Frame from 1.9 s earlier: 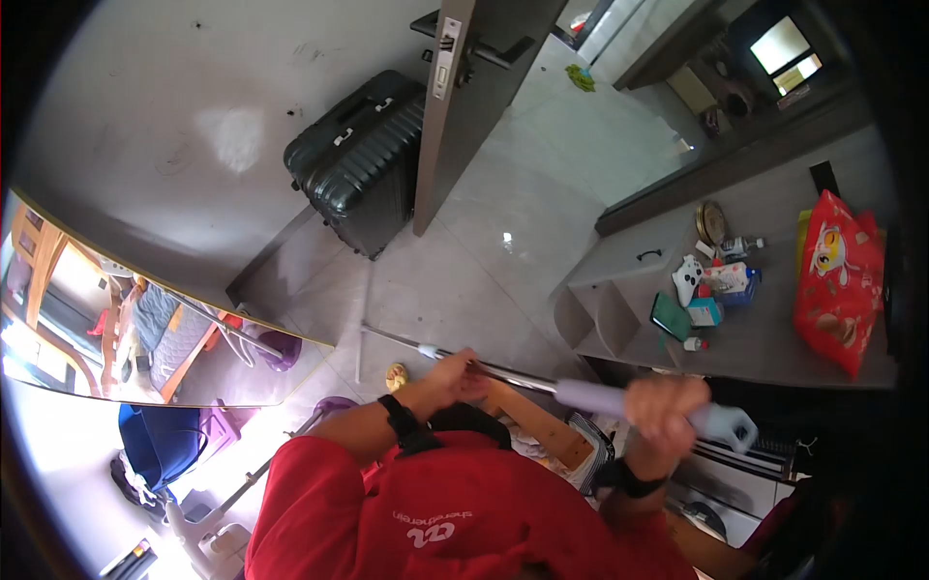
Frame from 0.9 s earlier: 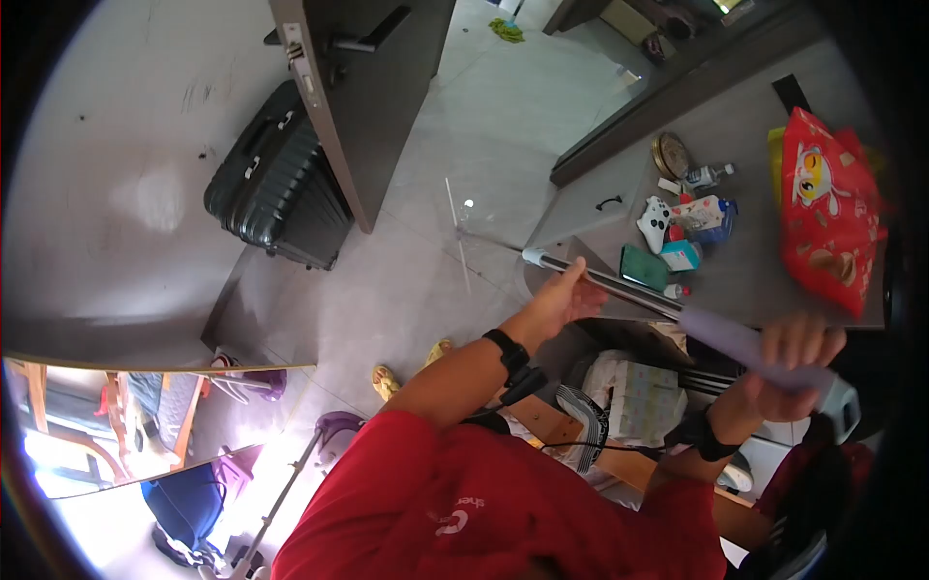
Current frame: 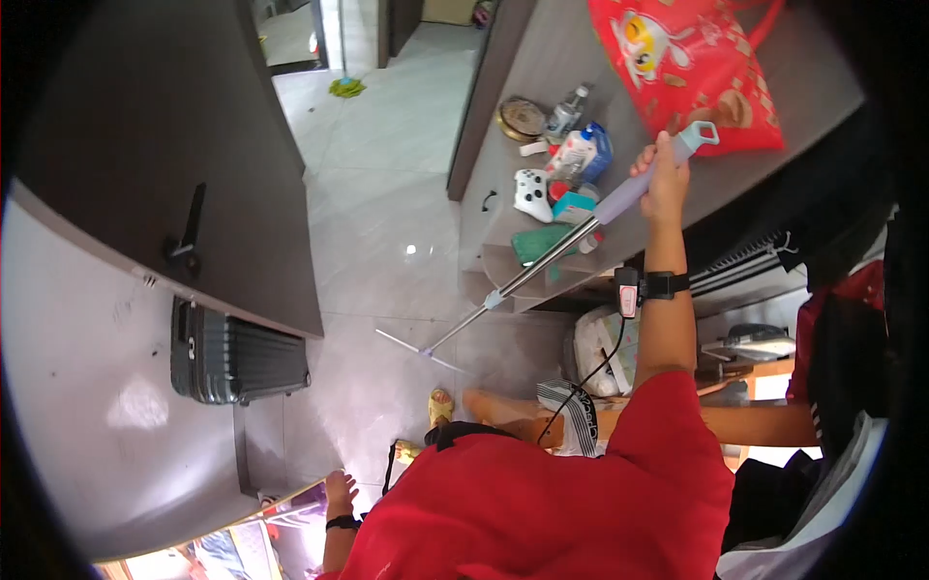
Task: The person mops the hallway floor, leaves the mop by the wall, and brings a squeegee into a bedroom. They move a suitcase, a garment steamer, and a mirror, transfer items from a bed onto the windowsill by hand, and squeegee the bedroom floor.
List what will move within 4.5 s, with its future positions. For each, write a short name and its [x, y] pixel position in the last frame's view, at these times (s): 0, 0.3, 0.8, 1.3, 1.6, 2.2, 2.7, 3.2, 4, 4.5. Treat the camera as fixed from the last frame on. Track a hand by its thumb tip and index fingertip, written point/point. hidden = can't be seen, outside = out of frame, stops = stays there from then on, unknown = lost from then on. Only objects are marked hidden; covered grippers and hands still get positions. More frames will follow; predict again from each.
long-handled squeegee with lilac grip: [530, 271] [572, 285] [597, 293] [607, 291] [616, 272] [605, 270] [605, 270] [605, 270] hidden hidden
dark brown door: [189, 159] [189, 159] [189, 159] [189, 159] [189, 159] [189, 159] [189, 159] [171, 112] [172, 178] [94, 320]
dark hard-shell suitcase: [232, 355] [232, 355] [232, 355] [232, 355] [232, 355] [232, 355] [232, 355] [229, 323] [256, 311] [249, 312]
left hand: [339, 471]/[340, 469] [358, 450]/[353, 443] [348, 445]/[345, 441] [361, 429]/[357, 426] [359, 422]/[354, 419] [329, 452]/[326, 450] [193, 411]/[210, 420] [188, 369]/[191, 395] [198, 366]/[200, 390] [280, 520]/[288, 519]
right hand: [665, 134]/[661, 143] [696, 163]/[692, 171] [712, 202]/[733, 213] [736, 195]/[749, 192] [710, 173]/[750, 178] [499, 191]/[524, 149] [138, 268]/[128, 232] [202, 251]/[198, 236] [226, 254]/[229, 238] [120, 349]/[109, 328]

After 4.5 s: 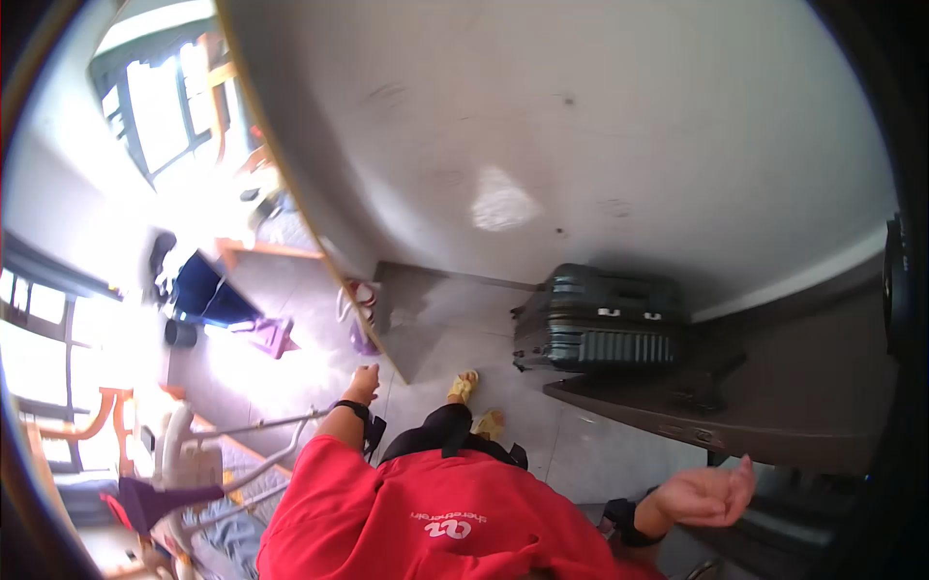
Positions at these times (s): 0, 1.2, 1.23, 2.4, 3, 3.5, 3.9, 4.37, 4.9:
gold-framed full-length mirror: [232, 203] [323, 181] [327, 174] [481, 230] [627, 288] [687, 294] [737, 284] [751, 344] [660, 463]
white and purple garment steamer: [203, 471] [166, 464] [166, 463] [178, 482] [201, 426] [247, 342] [292, 270] [328, 230] [358, 233]
left hand: [378, 366]/[377, 368] [275, 444]/[269, 444] [273, 443]/[267, 443] [213, 418]/[225, 420] [265, 386]/[270, 384] [334, 287]/[344, 295] [352, 204]/[353, 210] [381, 177]/[380, 178] [423, 289]/[416, 275]
right hand: [722, 496]/[745, 472] [305, 227]/[333, 223] [323, 227]/[352, 224] [656, 497]/[648, 478] [712, 521]/[692, 506] [696, 530]/[686, 507] [698, 484]/[711, 448] [726, 353]/[752, 333] [685, 544]/[701, 482]

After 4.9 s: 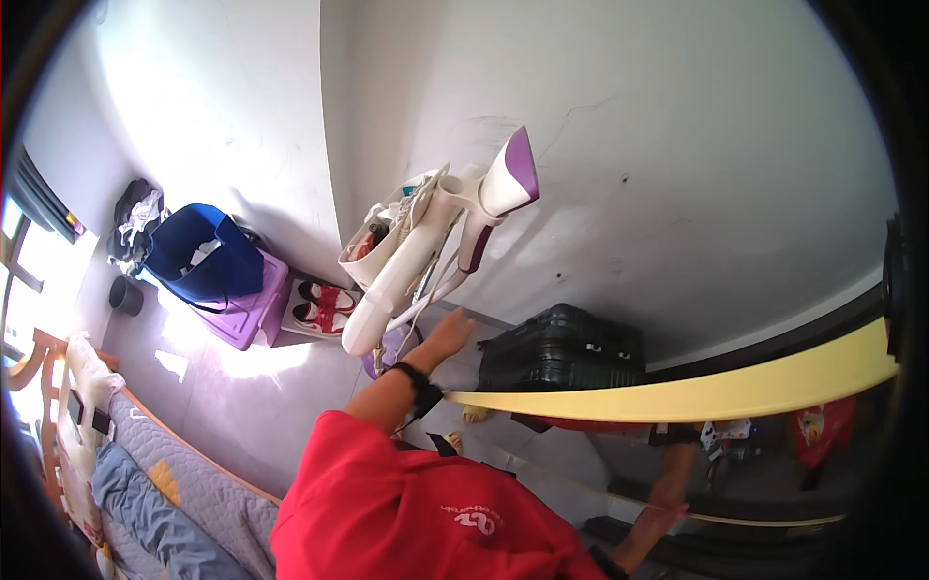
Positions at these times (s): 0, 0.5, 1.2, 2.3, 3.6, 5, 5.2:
gold-framed full-length mirror: [682, 449] [679, 412] [679, 302] [733, 312] [702, 273] [642, 297] [627, 279]
white and purple garment steamer: [414, 254] [412, 263] [408, 255] [390, 239] [413, 318] stops
left hand: [472, 322]/[458, 307] [389, 338]/[383, 327] [382, 304]/[379, 316] [366, 294]/[369, 303] [551, 355]/[541, 328] [548, 363]/[526, 331] [564, 380]/[525, 346]
right hand: [684, 515]/[684, 478] [690, 503]/[694, 470] [688, 495]/[677, 464] [704, 490]/[693, 469] [698, 463]/[683, 456] [688, 431]/[695, 418] [697, 443]/[707, 428]

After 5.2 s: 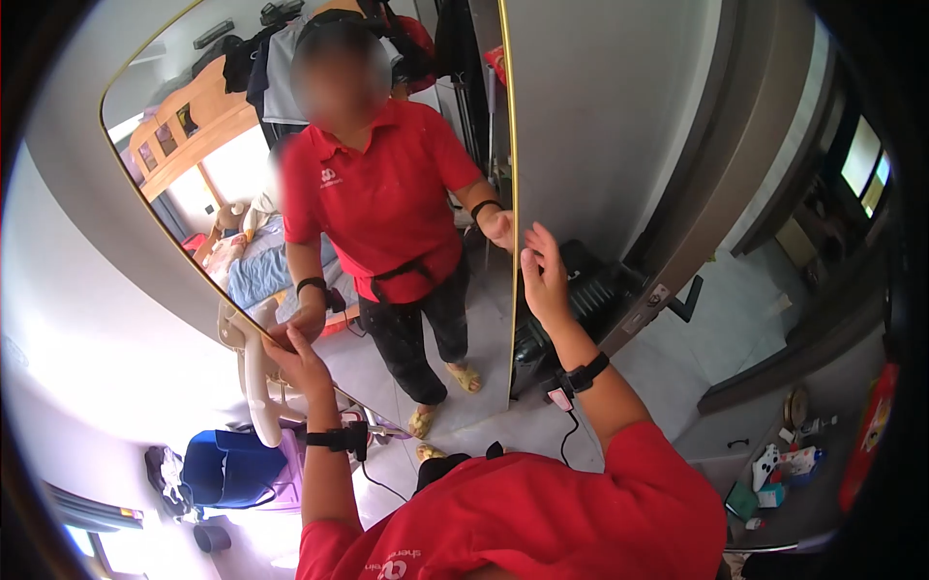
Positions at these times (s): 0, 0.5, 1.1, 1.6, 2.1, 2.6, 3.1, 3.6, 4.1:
long-handled squeegee with lilac grip: [755, 551] [755, 551] [755, 551] [755, 551] [706, 570] outside outside [225, 576] [217, 536]
gold-framed full-length mirror: [348, 225] [376, 294] stops
left hand: [292, 329]/[263, 332] [408, 379]/[391, 353] [381, 477]/[380, 474] [385, 470]/[385, 467] [390, 525]/[385, 521] [383, 547]/[383, 542] [325, 577]/[327, 575] outside [216, 539]/[232, 550]
right hand: [525, 251]/[536, 227] [559, 304]/[549, 284] [644, 431]/[643, 421] [715, 529]/[727, 523] [755, 548]/[760, 540] [716, 541]/[720, 535] outside/[515, 579] [248, 558]/[238, 552] [193, 570]/[182, 566]

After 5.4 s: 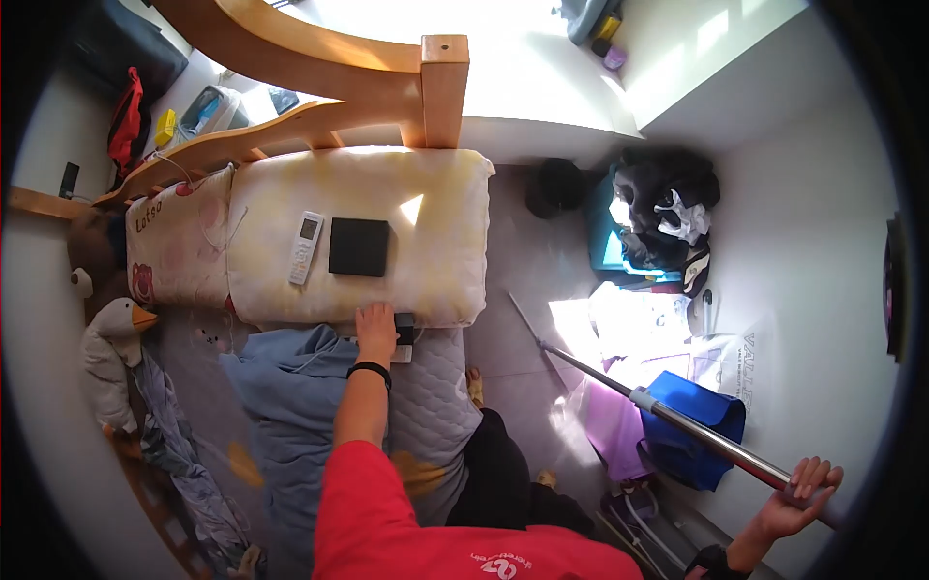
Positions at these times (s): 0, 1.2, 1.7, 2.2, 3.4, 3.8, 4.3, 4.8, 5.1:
long-handled squeegee with lilac grip: [682, 422] [680, 376] [724, 358] [827, 333] [723, 192] [704, 255] [707, 352] [714, 332] [739, 272]
small black box: [398, 328] [345, 251] [368, 254] [481, 248] [609, 85] stops
flat black box: [359, 246] [359, 246] [386, 250] [503, 249] [621, 88] stops
white remote with orange button: [398, 354] [398, 354] [398, 354] hidden hidden hidden [389, 357] [312, 224] [320, 233]
left hand: [397, 332]/[387, 310] [346, 232]/[326, 216] [382, 237]/[347, 233] [486, 227]/[473, 230] [578, 139]/[572, 133] [431, 309]/[425, 301] [387, 353]/[386, 344] [321, 240]/[298, 233] [331, 243]/[310, 238]
right hand: [828, 484]/[821, 482] [856, 408]/[846, 414] [859, 405]/[851, 404] [867, 379]/[857, 379] [853, 215]/[839, 221] [858, 235]/[845, 235] [865, 340]/[856, 357] [864, 327]/[856, 337] [862, 285]/[854, 294]

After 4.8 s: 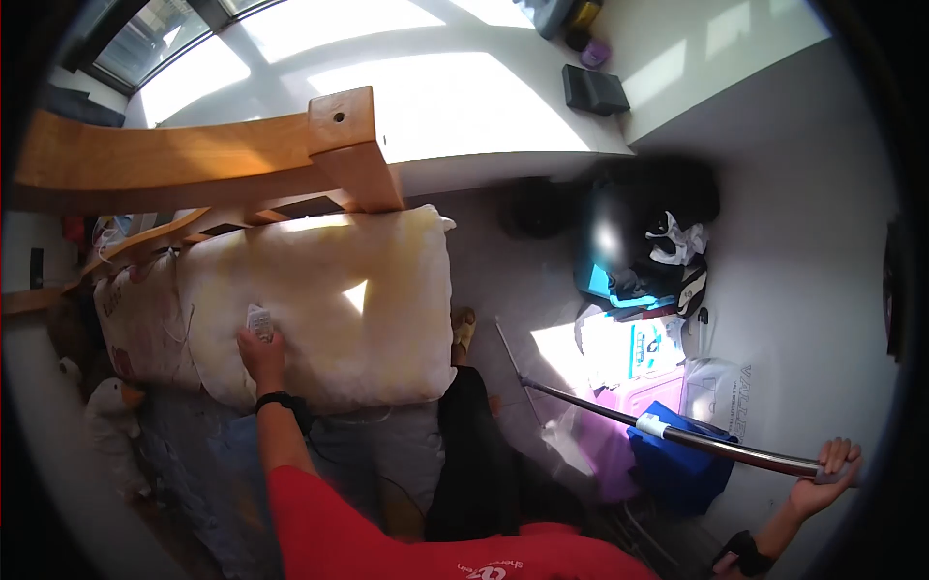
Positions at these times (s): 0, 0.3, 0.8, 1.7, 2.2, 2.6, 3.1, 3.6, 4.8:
long-handled squeegee with lilac grip: [697, 441] [727, 406] [765, 364] [772, 442] [725, 508] [659, 485] [678, 537] [636, 574] outside
white remote with dark display: [261, 328] [270, 330] [513, 198] [550, 96] [550, 96] [550, 96] [550, 96] [550, 96] hidden
white remote with orange button: [258, 318] [271, 321] [521, 158] [534, 98] [534, 98] [534, 98] [534, 98] hidden hidden
left hand: [271, 335]/[247, 331] [284, 332]/[262, 329] [537, 174]/[516, 161] [552, 311]/[538, 307] [657, 438]/[655, 442] [589, 407]/[581, 406] [644, 483]/[635, 479] [620, 533]/[605, 527] outside
right hand: [855, 454]/[844, 462] [867, 414]/[856, 420] [871, 394]/[859, 398] unknown

